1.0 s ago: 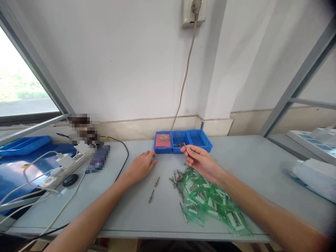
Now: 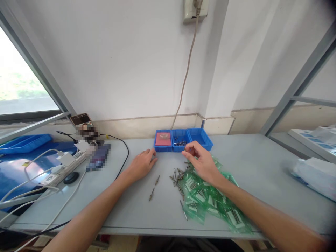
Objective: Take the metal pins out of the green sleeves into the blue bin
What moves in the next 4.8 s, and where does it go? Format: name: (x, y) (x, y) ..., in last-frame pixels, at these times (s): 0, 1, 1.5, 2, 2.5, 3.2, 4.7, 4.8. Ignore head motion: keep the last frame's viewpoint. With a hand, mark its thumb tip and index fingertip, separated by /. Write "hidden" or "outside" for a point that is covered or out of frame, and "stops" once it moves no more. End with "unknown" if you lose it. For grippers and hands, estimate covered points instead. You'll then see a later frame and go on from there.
small metal pin: (184, 151) (189, 144) hidden hidden hidden (183, 153) (187, 150) (187, 149)
right hand: (184, 151)/(186, 152) (188, 144)/(189, 143) (176, 173)/(179, 171) (180, 165)/(182, 166) (179, 166)/(181, 165) (185, 152)/(183, 154) (187, 145)/(183, 150) (187, 144)/(184, 150)

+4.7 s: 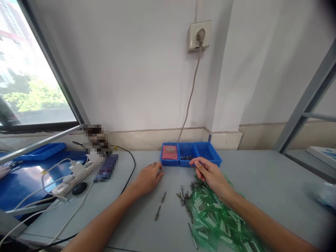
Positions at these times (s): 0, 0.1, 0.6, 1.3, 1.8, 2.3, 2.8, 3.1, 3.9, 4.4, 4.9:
small metal pin: (164, 197) (164, 197) (164, 197) (164, 197) (164, 197) (169, 195) (170, 184) (168, 178) (166, 172) hidden hidden
small metal pin: (158, 213) (158, 213) (158, 213) (158, 210) (159, 203) (162, 194) (162, 183) (161, 179) (162, 177) hidden hidden
left hand: (162, 172)/(162, 171) (162, 172)/(161, 171) (162, 173)/(163, 172) (157, 225)/(151, 201) (159, 212)/(153, 207) (166, 203)/(168, 193) (167, 184)/(167, 185) (164, 180)/(166, 181) (164, 176)/(166, 176) (162, 169)/(162, 170) (161, 170)/(161, 171)

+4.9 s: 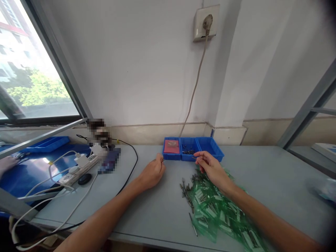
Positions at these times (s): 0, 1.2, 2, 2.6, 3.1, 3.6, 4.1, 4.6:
small metal pin: hidden hidden (164, 158) (167, 166) (169, 168) (169, 166) (170, 170) (171, 171)
left hand: (163, 164)/(163, 165) (162, 156)/(162, 161) (164, 160)/(163, 166) (167, 165)/(166, 171) (169, 167)/(168, 173) (169, 167)/(167, 172) (170, 172)/(166, 175) (169, 172)/(170, 173)

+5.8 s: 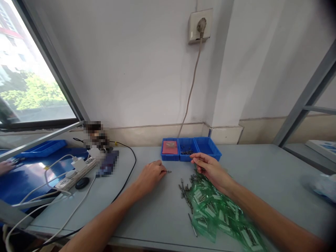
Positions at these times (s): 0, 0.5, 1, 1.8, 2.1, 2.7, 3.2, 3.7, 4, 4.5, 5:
small metal pin: (168, 172) (167, 171) (167, 171) (168, 169) (167, 165) (166, 164) (167, 167) stops
left hand: (165, 171)/(166, 174) (164, 172)/(165, 175) (164, 172)/(165, 175) (163, 169)/(164, 172) (163, 165)/(164, 169) stops

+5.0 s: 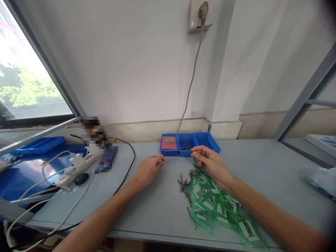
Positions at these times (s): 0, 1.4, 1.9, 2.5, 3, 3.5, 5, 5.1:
small metal pin: (166, 162) (167, 166) (167, 164) (166, 162) (168, 159) (168, 162) (170, 170) (170, 169)
left hand: (163, 162)/(165, 164) (165, 164)/(163, 167) (165, 163)/(162, 166) (164, 161)/(163, 165) (166, 159)/(166, 164) (166, 163)/(163, 167) (170, 168)/(168, 171) (169, 168)/(167, 170)
right hand: (193, 152)/(192, 151) (194, 150)/(193, 154) (194, 150)/(193, 154) (193, 151)/(192, 154) (193, 151)/(192, 154) (194, 151)/(192, 154) (191, 152)/(192, 162) (191, 152)/(192, 161)

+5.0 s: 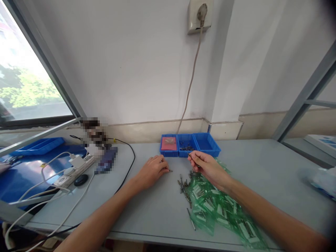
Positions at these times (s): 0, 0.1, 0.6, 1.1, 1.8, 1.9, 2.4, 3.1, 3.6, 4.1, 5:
small metal pin: (170, 171) (170, 170) (167, 167) (165, 165) (165, 161) (165, 161) (165, 160) stops
left hand: (169, 169)/(168, 172) (169, 169)/(167, 171) (165, 166)/(163, 167) (163, 163)/(161, 165) (163, 161)/(162, 162) (163, 161)/(162, 163) (163, 161)/(162, 163) (162, 159)/(161, 164) (162, 160)/(161, 165) (162, 160)/(162, 163) (163, 157)/(164, 160)

